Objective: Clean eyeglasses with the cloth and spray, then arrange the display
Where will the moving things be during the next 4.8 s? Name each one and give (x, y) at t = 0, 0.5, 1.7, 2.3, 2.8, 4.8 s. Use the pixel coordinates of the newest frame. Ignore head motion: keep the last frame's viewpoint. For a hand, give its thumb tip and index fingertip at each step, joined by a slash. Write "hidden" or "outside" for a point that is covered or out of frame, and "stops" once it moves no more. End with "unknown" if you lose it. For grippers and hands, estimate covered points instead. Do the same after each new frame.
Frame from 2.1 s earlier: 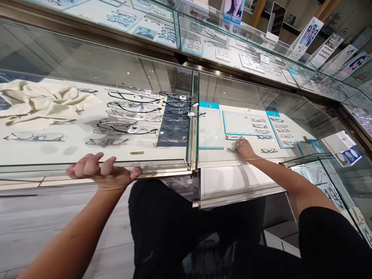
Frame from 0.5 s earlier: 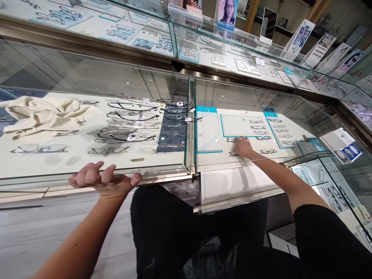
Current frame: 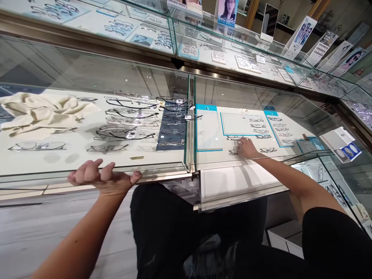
dark wire-frame eyeglasses with tag: (189, 117) (189, 117) (184, 107) (225, 184) (236, 142) (232, 128)
left hand: (141, 171)/(112, 164) (139, 170)/(112, 164) (150, 163)/(129, 159) (145, 165)/(121, 161) (141, 169)/(117, 164) unknown
right hand: (239, 149)/(238, 150) (241, 151)/(239, 152) (187, 110)/(185, 114) (234, 176)/(228, 182) (243, 145)/(237, 145) (235, 131)/(232, 127)

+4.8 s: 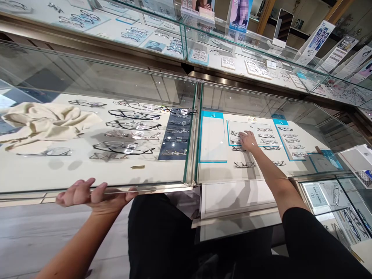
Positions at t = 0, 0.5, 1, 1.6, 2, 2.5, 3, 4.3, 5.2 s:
black oval eyeglasses with tag: (179, 112) (179, 112) (179, 112) (179, 112) (179, 112) (179, 112) (179, 112) (180, 112) (230, 190)
right hand: (241, 139)/(238, 135) (242, 139)/(238, 135) (244, 140)/(241, 141) (243, 139)/(240, 136) (241, 138)/(238, 134) (242, 137)/(238, 134) (240, 136)/(238, 136) (183, 115)/(187, 115) (232, 194)/(233, 186)

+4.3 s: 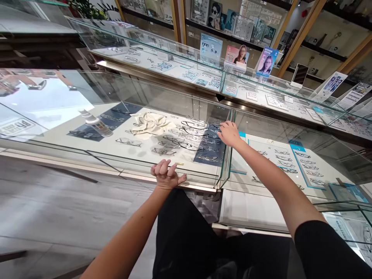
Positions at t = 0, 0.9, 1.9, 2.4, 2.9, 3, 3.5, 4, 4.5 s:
black oval eyeglasses with tag: (217, 128) (249, 197) (254, 149) (256, 147) stops
black half-rim eyeglasses with tag: (181, 143) (181, 143) (181, 143) (181, 143) (181, 143) (181, 143) (190, 143) (192, 137) (250, 211)
left hand: (184, 170)/(173, 165) (179, 175)/(166, 167) (165, 178)/(150, 175) (160, 181)/(141, 178) (178, 174)/(163, 168) (180, 176)/(164, 172) (186, 171)/(177, 164) (184, 170)/(177, 163) (182, 170)/(172, 162)
right hand: (217, 131)/(218, 131) (250, 204)/(249, 199) (254, 151)/(254, 150) (257, 149)/(255, 151) (232, 183)/(233, 185) (228, 198)/(230, 198) (191, 144)/(197, 146) (196, 139)/(193, 143) (257, 208)/(255, 214)

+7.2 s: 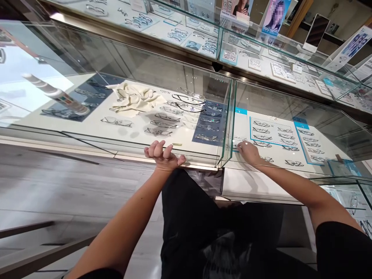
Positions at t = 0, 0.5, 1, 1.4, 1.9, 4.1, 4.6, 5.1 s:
thin metal eyeglasses with tag: (185, 107) (185, 107) (185, 107) (185, 107) (187, 106) (240, 137) (236, 130) (235, 131)
black bold-frame eyeglasses: (188, 99) (188, 99) (188, 99) (188, 99) (186, 99) (240, 132) (236, 126) (235, 126)
left hand: (181, 153)/(169, 145) (181, 151)/(167, 145) (180, 153)/(168, 145) (183, 153)/(172, 147) (187, 154)/(176, 147) (179, 159)/(161, 152) (176, 163)/(155, 156) (175, 160)/(156, 149)
right hand: (238, 147)/(237, 148) (238, 142)/(237, 146) (238, 142)/(237, 145) (236, 193)/(239, 194) (194, 108)/(196, 107) (246, 138)/(242, 137) (241, 131)/(236, 132) (235, 130)/(233, 129)

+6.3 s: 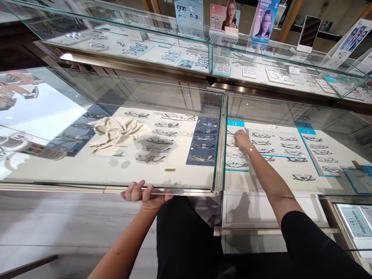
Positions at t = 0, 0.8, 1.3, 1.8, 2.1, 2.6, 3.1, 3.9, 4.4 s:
right hand: (236, 139)/(233, 140) (237, 140)/(232, 140) (239, 141)/(234, 141) (237, 141)/(233, 142) (237, 140)/(233, 141) (237, 139)/(232, 139) (235, 142)/(234, 146) (229, 153)/(228, 155) (240, 210)/(243, 212)

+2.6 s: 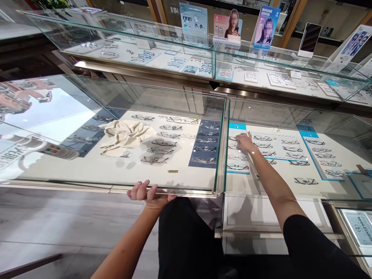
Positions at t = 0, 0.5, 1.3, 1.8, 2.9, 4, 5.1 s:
light thin-frame eyeglasses with yellow tag: (183, 120) (183, 120) (183, 120) (183, 120) (188, 125) (252, 157) (238, 136)
left hand: (172, 183)/(151, 181) (176, 186)/(156, 182) (179, 183)/(161, 178) (181, 181)/(167, 177) (188, 179)/(178, 175) (178, 177)/(166, 174) (169, 186)/(146, 182)
right hand: (239, 142)/(234, 141) (236, 145)/(236, 148) (230, 155)/(229, 158) (241, 213)/(244, 215) (189, 136)/(192, 131) (241, 164)/(246, 154) (233, 133)/(235, 134)

